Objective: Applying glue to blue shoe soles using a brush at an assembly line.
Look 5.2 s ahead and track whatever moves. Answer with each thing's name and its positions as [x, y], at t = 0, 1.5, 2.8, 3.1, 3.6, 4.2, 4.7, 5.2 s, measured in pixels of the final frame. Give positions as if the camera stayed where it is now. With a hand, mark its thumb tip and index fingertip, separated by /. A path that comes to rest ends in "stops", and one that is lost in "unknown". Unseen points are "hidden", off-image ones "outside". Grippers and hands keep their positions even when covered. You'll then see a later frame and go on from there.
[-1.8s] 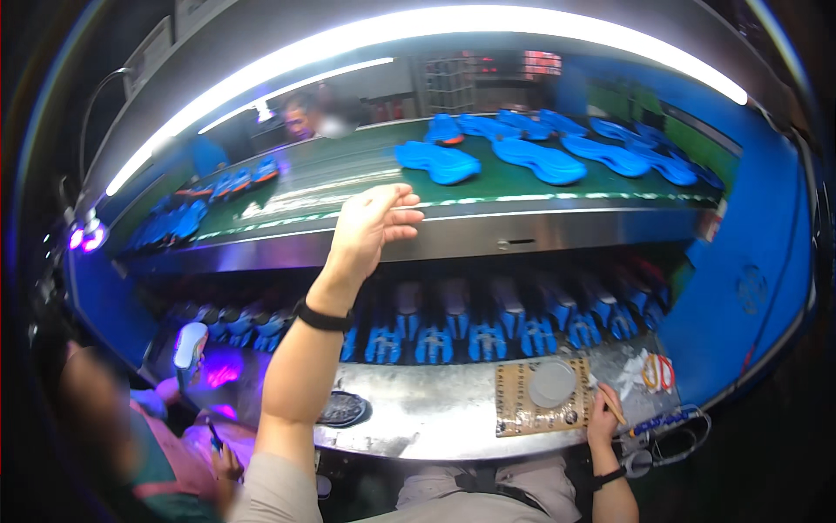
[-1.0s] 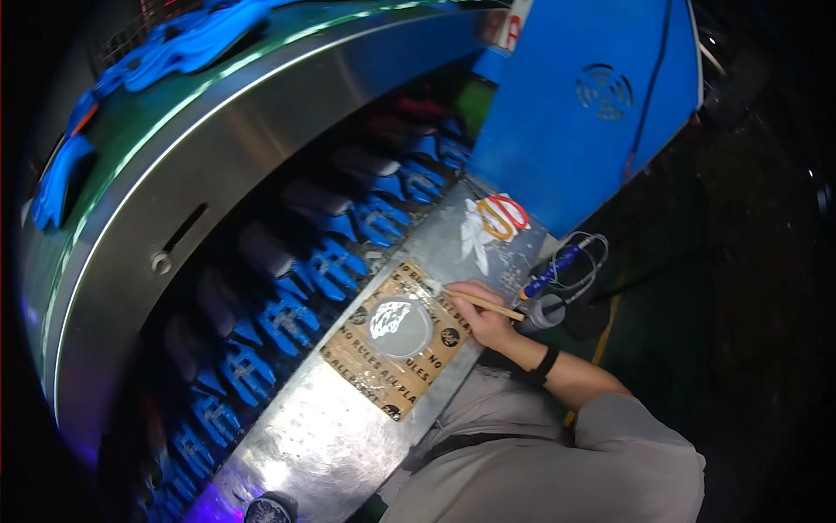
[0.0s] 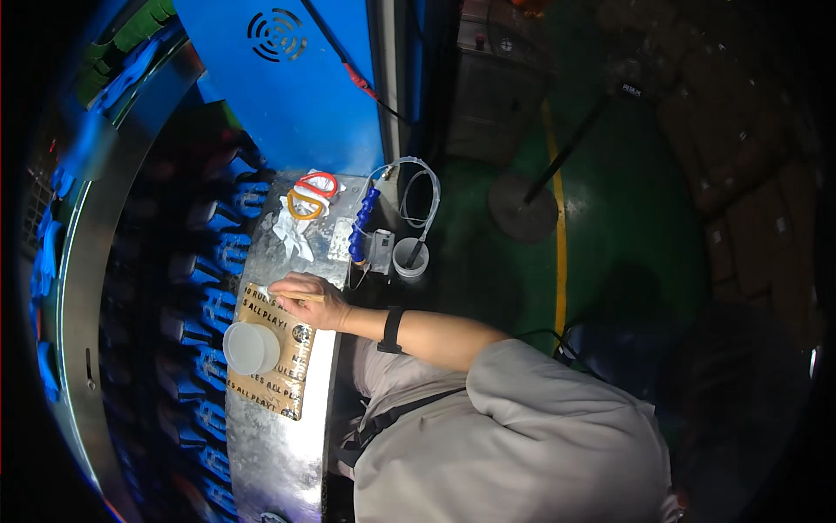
wooden-handled glue brush: [293, 294] [250, 406] [270, 431] [281, 437] [285, 435] [286, 373] [317, 270] [320, 276]
blue shoe sole: hidden [264, 459] [253, 469] [253, 472] [249, 474] [252, 464] hidden hidden
left hand: [137, 505]/[123, 495] [284, 506]/[262, 460] [285, 512]/[248, 471] [291, 514]/[246, 475] [292, 515]/[242, 479] [270, 522]/[262, 471] unknown
right hand: [283, 300]/[279, 292] [251, 428]/[241, 428] [273, 453]/[265, 454] [280, 456]/[272, 457] [286, 459]/[280, 460] [279, 386]/[265, 385] [302, 276]/[292, 268] [306, 284]/[297, 275]

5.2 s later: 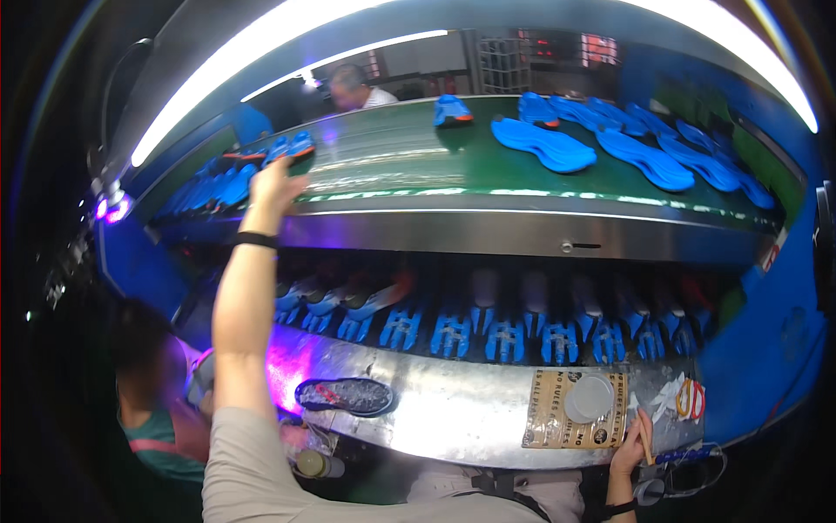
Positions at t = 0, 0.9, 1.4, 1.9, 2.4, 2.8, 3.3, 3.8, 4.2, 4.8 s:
wooden-handled glue brush: [643, 431] [651, 411] [631, 392] [579, 434] [565, 448] [576, 430] [564, 459] [562, 470] [629, 429] [630, 433]
blue shoe sole: [278, 153] [261, 217] [446, 466] [477, 452] [480, 451] [482, 458] [479, 442] [470, 431] [456, 340] [461, 152]
left hand: [296, 167]/[290, 161] [211, 245]/[204, 247] [421, 412]/[438, 411] [461, 465]/[480, 437] [464, 464]/[485, 436] [465, 472]/[487, 442] [463, 460]/[484, 427] [453, 450]/[472, 414] [429, 367]/[455, 311] [345, 159]/[340, 162]
right hand: [637, 423]/[639, 412] [635, 406]/[633, 399] [610, 394]/[608, 394] [557, 433]/[554, 423] [539, 450]/[538, 446] [553, 427]/[552, 419] [537, 461]/[535, 456] [534, 473]/[530, 468] [620, 425]/[621, 407] [624, 425]/[627, 414]

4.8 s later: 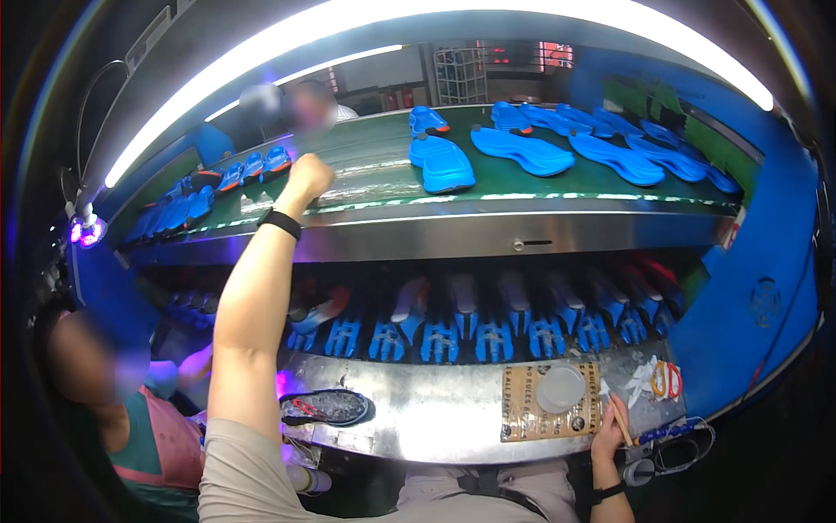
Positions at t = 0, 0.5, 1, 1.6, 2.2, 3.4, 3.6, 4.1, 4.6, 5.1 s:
wooden-handled glue brush: [618, 414] [607, 425] [606, 418] [595, 387] [561, 420] [533, 456] [538, 448] [525, 462] [542, 451] [623, 419]
blue shoe sole: [277, 161] [272, 159] [289, 196] [390, 375] [443, 416] [440, 408] [438, 405] [436, 405] [428, 399] [429, 377]
left hand: [325, 173]/[318, 175] [271, 171]/[276, 167] [247, 176]/[253, 181] [381, 392]/[390, 384] [440, 456]/[447, 414] [444, 462]/[449, 406] [447, 465]/[446, 401] [449, 468]/[436, 398] [445, 464]/[427, 395] [371, 403]/[445, 382]
right hand: [611, 408]/[612, 397] [600, 414]/[602, 404] [599, 409]/[602, 399] [579, 391]/[577, 392] [541, 420]/[537, 412] [507, 459]/[501, 455] [509, 454]/[503, 447] [498, 463]/[495, 456] [513, 455]/[508, 447] [612, 411]/[615, 395]

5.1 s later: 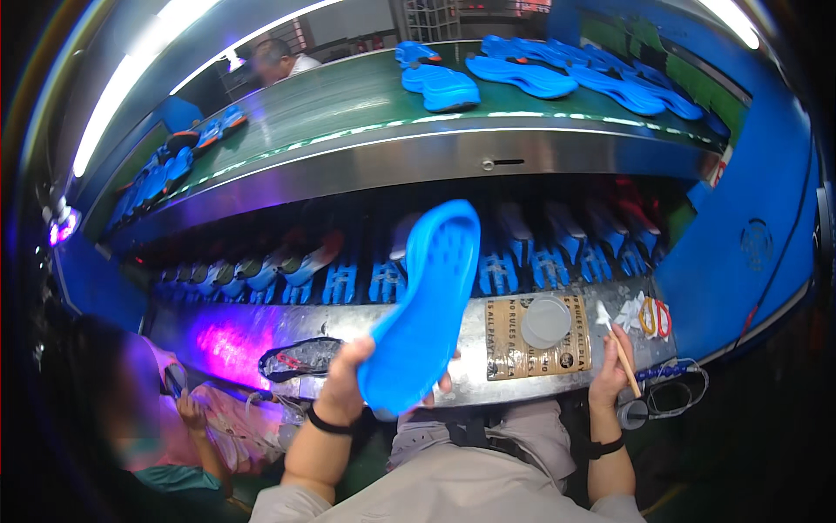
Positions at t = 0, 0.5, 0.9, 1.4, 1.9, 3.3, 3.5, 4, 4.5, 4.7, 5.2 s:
wooden-handled glue brush: [620, 353] [618, 361] [603, 358] [599, 357] [591, 325] [535, 359] [537, 353] [535, 384] [538, 402] [573, 376] [600, 352]
blue shoe sole: [423, 309] [347, 55] [353, 65] stops
blue shoe sole: hidden hidden [183, 153] [175, 170] [313, 306] [449, 393] [449, 399] [444, 384] [437, 376] [429, 369] [384, 85]
left hand: [366, 331]/[440, 309] [310, 65]/[328, 73] [191, 150]/[181, 149] [168, 179]/[170, 195] [237, 280]/[239, 279] [431, 409]/[449, 380] [431, 414]/[452, 387] [431, 407]/[447, 373] [422, 399]/[436, 366] [416, 383]/[431, 349] [330, 73]/[337, 73]
right hand: [610, 345]/[611, 328] [611, 352]/[610, 338] [597, 349]/[599, 337] [592, 348]/[593, 336] [577, 323]/[574, 323] [511, 363]/[506, 355] [514, 354]/[510, 345] [508, 390]/[504, 384] [512, 413]/[507, 405] [556, 378]/[547, 370] [591, 346]/[589, 333]

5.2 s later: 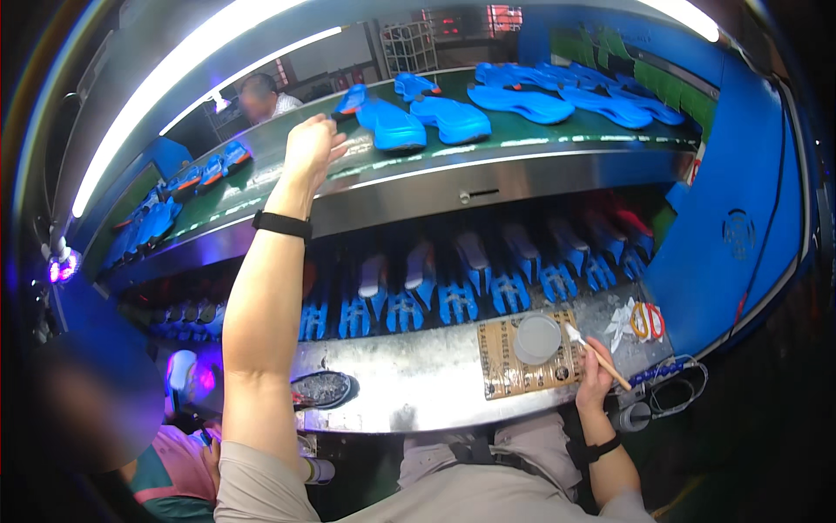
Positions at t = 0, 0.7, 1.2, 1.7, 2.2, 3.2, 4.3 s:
wooden-handled glue brush: [600, 358] [592, 373] [586, 370] [597, 348] [576, 335] [502, 384] [492, 409]
blue shoe sole: [235, 156] [236, 153] [270, 160] [283, 228] [405, 387] [425, 383] [407, 374]
left hand: [334, 118]/[339, 116] [224, 178]/[224, 173] [245, 184]/[241, 185] [277, 273]/[286, 256] [371, 402]/[415, 394] [426, 434]/[432, 385] [412, 436]/[411, 376]
right hand: [591, 354]/[588, 342] [583, 368]/[583, 356] [578, 364]/[579, 352] [579, 345]/[575, 339] [553, 339]/[552, 337] [479, 388]/[475, 381] [469, 407]/[464, 398]

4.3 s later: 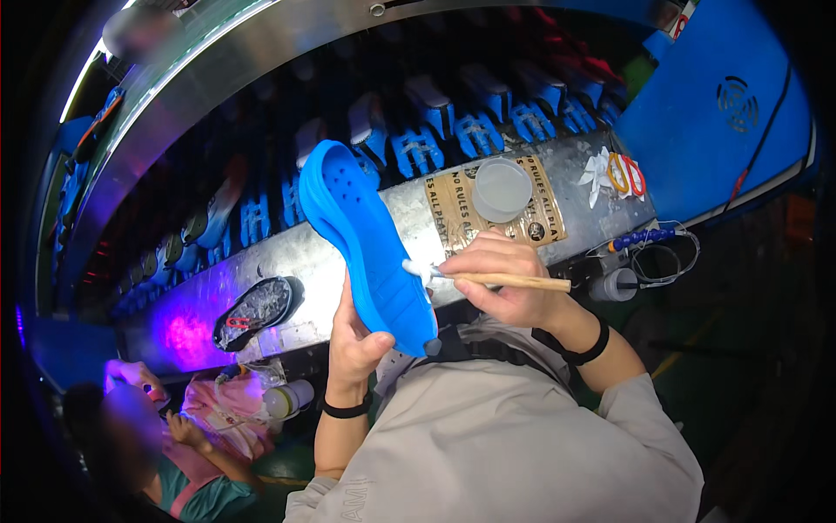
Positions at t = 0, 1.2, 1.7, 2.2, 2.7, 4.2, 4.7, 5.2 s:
wooden-handled glue brush: [491, 278] [590, 209] [576, 222] [567, 228] [562, 224] [480, 246] [459, 265] [473, 301]
blue shoe sole: [370, 248] [358, 244] outside outside outside hidden hidden hidden
blue shoe sole: hidden [98, 107] [98, 107] [107, 110] [114, 120] [357, 275] [364, 279] [345, 273]
left hand: [396, 336]/[375, 251] [287, 326]/[370, 253] [141, 32]/[169, 38] [106, 137]/[104, 130] [83, 128]/[87, 146] [373, 339]/[373, 273] [386, 357]/[378, 274] [371, 352]/[360, 270]
right hand: [460, 279]/[451, 267] [574, 202]/[572, 182] [566, 211]/[563, 199] [555, 218]/[555, 204] [551, 214]/[549, 201] [448, 258]/[437, 245] [431, 272]/[421, 262] [443, 314]/[434, 308]

